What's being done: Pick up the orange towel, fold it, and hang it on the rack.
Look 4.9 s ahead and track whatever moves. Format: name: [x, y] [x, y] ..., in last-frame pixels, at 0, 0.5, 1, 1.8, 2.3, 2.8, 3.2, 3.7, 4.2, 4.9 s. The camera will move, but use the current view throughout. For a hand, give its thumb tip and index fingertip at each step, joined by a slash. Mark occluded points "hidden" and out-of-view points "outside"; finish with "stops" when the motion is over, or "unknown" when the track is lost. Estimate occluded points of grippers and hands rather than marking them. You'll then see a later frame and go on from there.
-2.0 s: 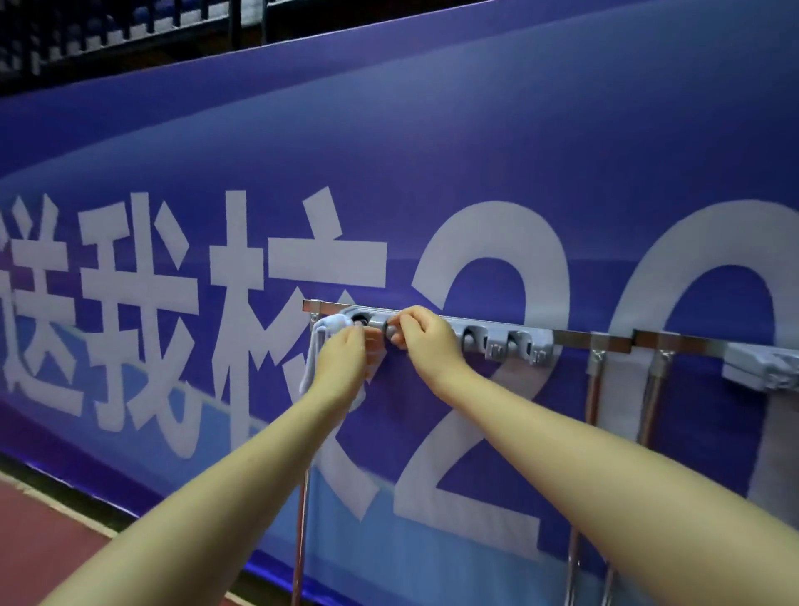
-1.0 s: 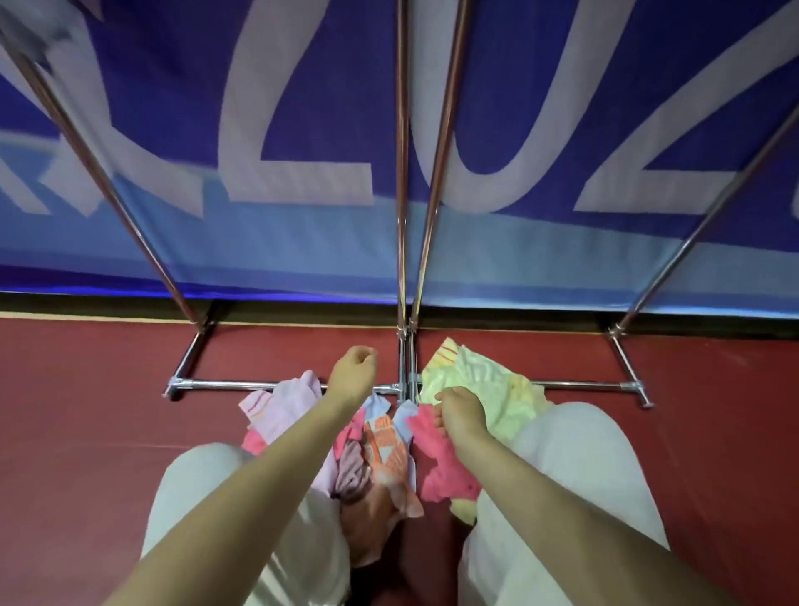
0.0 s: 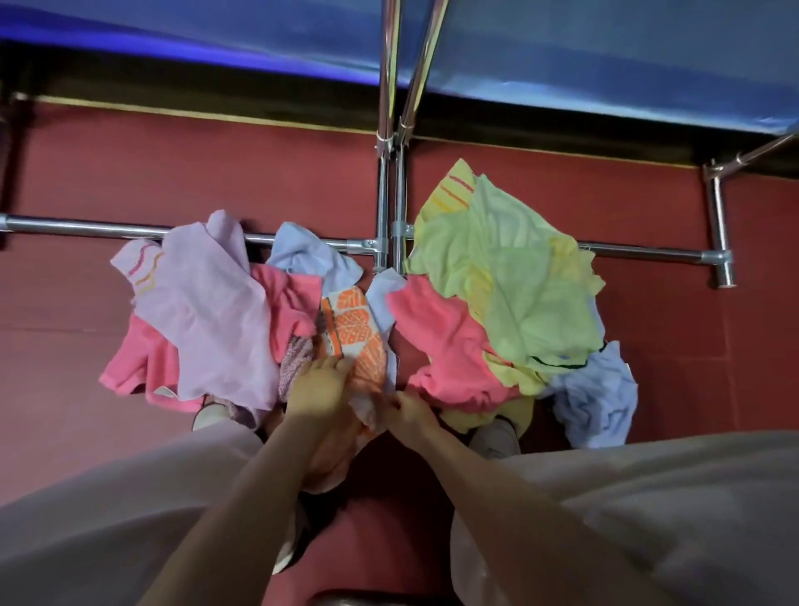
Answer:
orange towel: [352, 381] [346, 435] hidden outside outside outside outside outside outside hidden
left hand: [357, 381]/[350, 360] [348, 284]/[350, 316] outside outside [289, 603]/outside outside outside unknown
right hand: [386, 399]/[390, 415] [407, 320]/[403, 325] [614, 561]/[509, 530] [366, 574]/[331, 580] outside outside outside [417, 538]/[405, 500] outside outside

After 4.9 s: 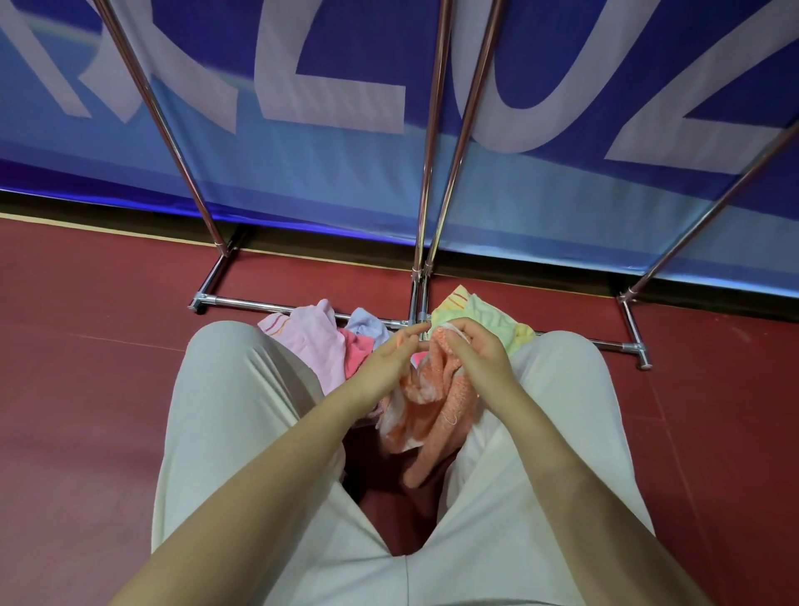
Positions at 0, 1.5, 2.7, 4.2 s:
orange towel: [433, 397] [382, 374] [380, 372] [356, 369]
left hand: [419, 332]/[433, 325] [342, 303]/[354, 297] [330, 299]/[340, 299] [267, 301]/[281, 302]
right hand: [444, 330]/[436, 334] [399, 349]/[398, 345] [436, 347]/[432, 340] [390, 364]/[400, 384]

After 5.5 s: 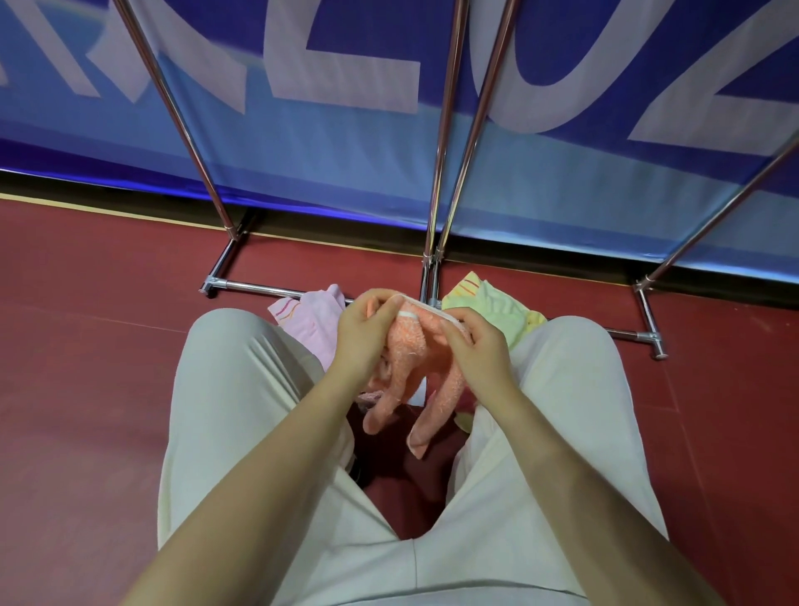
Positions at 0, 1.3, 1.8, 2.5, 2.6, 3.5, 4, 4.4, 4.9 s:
orange towel: [412, 356] [351, 328] [356, 341] [373, 359] [381, 366] [408, 375] [406, 366] [395, 360] [401, 395]
left hand: [396, 297]/[403, 303] [245, 288]/[251, 289] [238, 287]/[250, 289] [277, 294]/[280, 294] [297, 298]/[301, 303] [409, 318]/[415, 325] [330, 285]/[335, 308] [329, 289]/[346, 305] [393, 310]/[398, 320]
right hand: [442, 321]/[434, 316] [462, 311]/[456, 306] [443, 336]/[441, 336] [448, 319]/[442, 306] [450, 322]/[439, 313] [424, 331]/[426, 336] [473, 308]/[474, 317] [463, 311]/[461, 318] [416, 334]/[417, 339]

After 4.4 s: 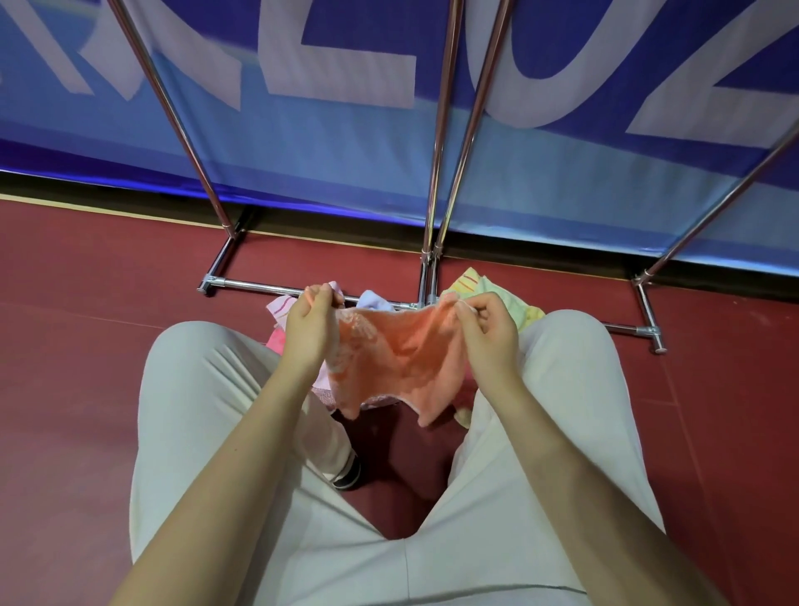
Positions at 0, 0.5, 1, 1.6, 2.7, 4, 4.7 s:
orange towel: [393, 356] [399, 391] [408, 369] [416, 381] [420, 386] [349, 358] [319, 348]
left hand: [326, 285]/[343, 301] [390, 305]/[395, 316] [386, 301]/[403, 310] [390, 310]/[404, 318] [409, 322]/[420, 340] [284, 275]/[306, 272] [221, 260]/[240, 252]
right hand: [461, 307]/[459, 313] [414, 330]/[415, 335] [418, 327]/[417, 327] [438, 313]/[439, 312] [426, 318]/[422, 316] [395, 371]/[390, 376] [392, 365]/[400, 346]

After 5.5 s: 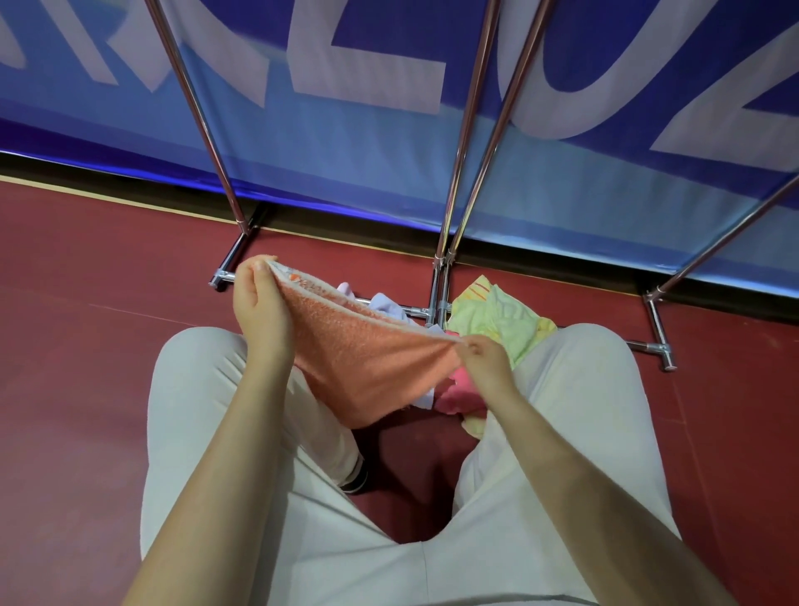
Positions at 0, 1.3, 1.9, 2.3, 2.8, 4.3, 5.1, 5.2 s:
orange towel: [362, 354] [419, 332] [421, 343] [421, 336] [418, 355] [422, 371] [442, 382] [441, 383]
left hand: [258, 266]/[279, 262] [279, 281]/[290, 283] [276, 269]/[278, 281] [272, 270]/[289, 275] [317, 301]/[325, 313] [398, 295]/[391, 304] [437, 316]/[452, 323] [431, 317]/[446, 324]
right hand: [462, 349]/[458, 356] [538, 290]/[525, 287] [539, 295]/[530, 301] [536, 295]/[530, 304] [523, 306]/[524, 327] [432, 310]/[429, 311] [453, 310]/[444, 300] [453, 315]/[440, 301]

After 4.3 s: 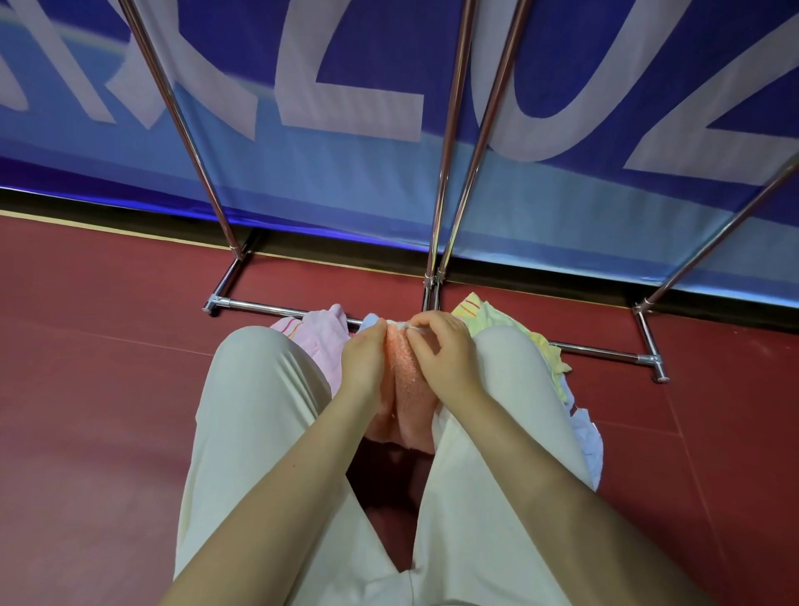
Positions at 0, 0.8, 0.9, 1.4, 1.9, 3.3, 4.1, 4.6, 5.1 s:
orange towel: [404, 390] [424, 401] [424, 401] [426, 398] [411, 385] [406, 361] [412, 356] [420, 384] [408, 377]
left hand: [380, 316]/[375, 325] [418, 335]/[432, 342] [412, 336]/[426, 343] [435, 326]/[438, 346] [372, 318]/[385, 311] [369, 300]/[381, 293] [357, 293]/[369, 289] [375, 326]/[391, 327] [391, 323]/[399, 323]
right hand: [411, 330]/[409, 331] [434, 329]/[425, 319] [434, 334]/[422, 321] [433, 333]/[429, 331] [420, 355]/[417, 338] [466, 334]/[471, 331] [465, 320]/[477, 327] [453, 329]/[466, 345] [415, 337]/[397, 315]

